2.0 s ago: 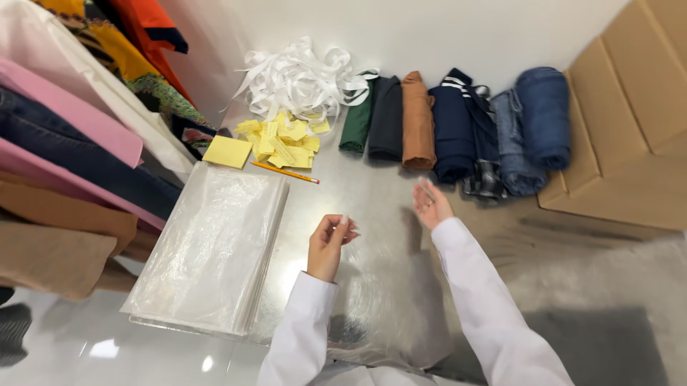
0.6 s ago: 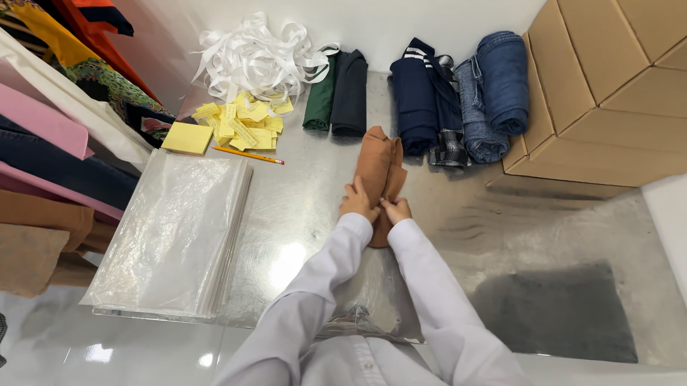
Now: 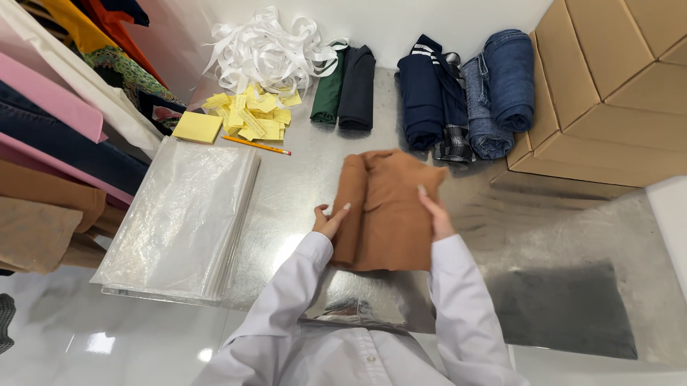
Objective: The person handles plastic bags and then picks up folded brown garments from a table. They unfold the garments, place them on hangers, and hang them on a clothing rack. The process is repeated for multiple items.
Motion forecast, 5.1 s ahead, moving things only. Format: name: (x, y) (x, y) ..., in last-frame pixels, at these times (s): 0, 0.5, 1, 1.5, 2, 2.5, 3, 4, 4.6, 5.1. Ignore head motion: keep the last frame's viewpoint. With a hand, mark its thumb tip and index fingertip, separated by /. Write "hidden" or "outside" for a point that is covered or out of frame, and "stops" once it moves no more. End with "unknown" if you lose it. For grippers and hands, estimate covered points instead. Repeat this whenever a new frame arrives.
brown long-sleeved shirt: (386, 212) (415, 220) (383, 221) (415, 240) (451, 275) (364, 364) outside outside outside outside
left hand: (354, 206)/(330, 208) (328, 213)/(318, 190) (310, 207)/(290, 182) (333, 232)/(316, 221) (345, 319)/(338, 304) outside outside outside outside outside
right hand: (415, 189)/(417, 185) (500, 220)/(489, 211) (488, 238)/(505, 238) (486, 265)/(528, 251) (347, 313)/(360, 286) outside/(273, 350) outside (318, 348)/(315, 336) (277, 335)/(283, 338) outside

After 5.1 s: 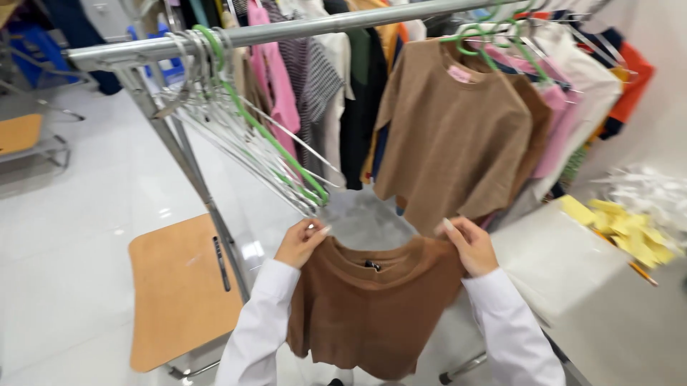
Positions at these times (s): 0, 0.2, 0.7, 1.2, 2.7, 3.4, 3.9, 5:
brown long-sleeved shirt: (370, 306) (350, 286) (333, 252) (369, 277) outside outside outside outside
silver wire hanger: (274, 131) (274, 131) (287, 120) (373, 128) (640, 346) (522, 372) (535, 368) (488, 325)
left hand: (326, 232)/(324, 231) (336, 217)/(333, 217) (340, 205)/(339, 203) (357, 211)/(360, 212) (414, 316)/(400, 327) (435, 307)/(420, 319) (416, 315)/(411, 322) (417, 315)/(415, 311)
right hand: (445, 223)/(439, 229) (375, 184)/(367, 177) (341, 165)/(329, 167) (428, 219)/(420, 221) outside/(657, 376) (544, 373)/outside (573, 385)/outside outside/(556, 367)

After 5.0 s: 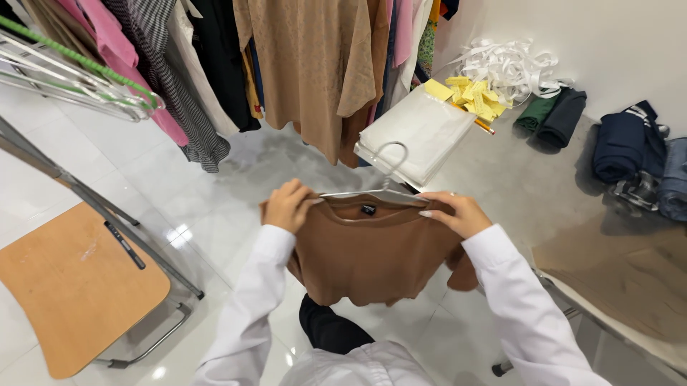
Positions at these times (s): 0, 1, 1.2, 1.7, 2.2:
brown long-sleeved shirt: (367, 255) (313, 151) (294, 121) (281, 51) (287, 32)
silver wire hanger: (378, 193) (314, 95) (294, 49) outside outside
left hand: (316, 203)/(314, 200) (253, 93)/(251, 94) (250, 53)/(245, 31) (236, 14)/(250, 20) (242, 19)/(254, 28)
right hand: (424, 213)/(421, 198) (369, 123)/(369, 123) (350, 90)/(351, 92) outside/(326, 4) outside

